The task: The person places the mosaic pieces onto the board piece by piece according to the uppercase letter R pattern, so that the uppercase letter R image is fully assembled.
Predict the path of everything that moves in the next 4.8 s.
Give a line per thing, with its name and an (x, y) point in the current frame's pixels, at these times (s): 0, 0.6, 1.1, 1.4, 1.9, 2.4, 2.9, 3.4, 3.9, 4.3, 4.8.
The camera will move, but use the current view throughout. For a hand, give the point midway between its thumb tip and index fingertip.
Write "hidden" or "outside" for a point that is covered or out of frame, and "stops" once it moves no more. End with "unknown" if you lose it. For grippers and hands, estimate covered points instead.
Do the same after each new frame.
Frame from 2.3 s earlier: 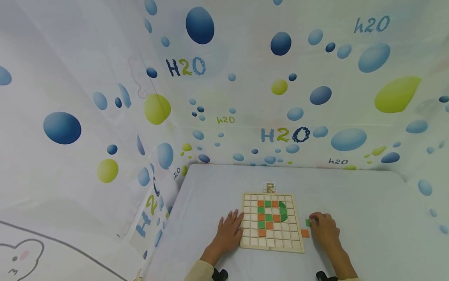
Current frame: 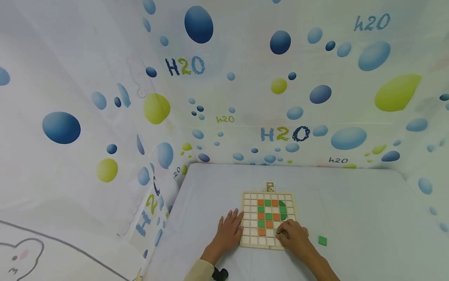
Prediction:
green square mosaic tile: (323, 240) (323, 240) (324, 239) (324, 239) (325, 239) (320, 239) (313, 244) (288, 242) (262, 239) stops
right hand: (271, 236) (274, 237) (300, 231) (309, 235) (322, 240) (313, 239) (304, 244) (280, 243) (255, 241) (252, 242) (252, 243)

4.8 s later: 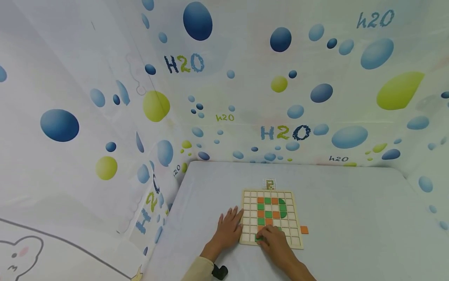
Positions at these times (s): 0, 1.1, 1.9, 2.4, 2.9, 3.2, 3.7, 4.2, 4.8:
orange square mosaic tile: (304, 230) (304, 230) (304, 230) (304, 230) (304, 230) (304, 230) (305, 231) (306, 234) (295, 239)
right hand: (251, 241) (253, 242) (257, 243) (256, 243) (276, 230) (298, 226) (298, 231) (299, 235) (286, 239)

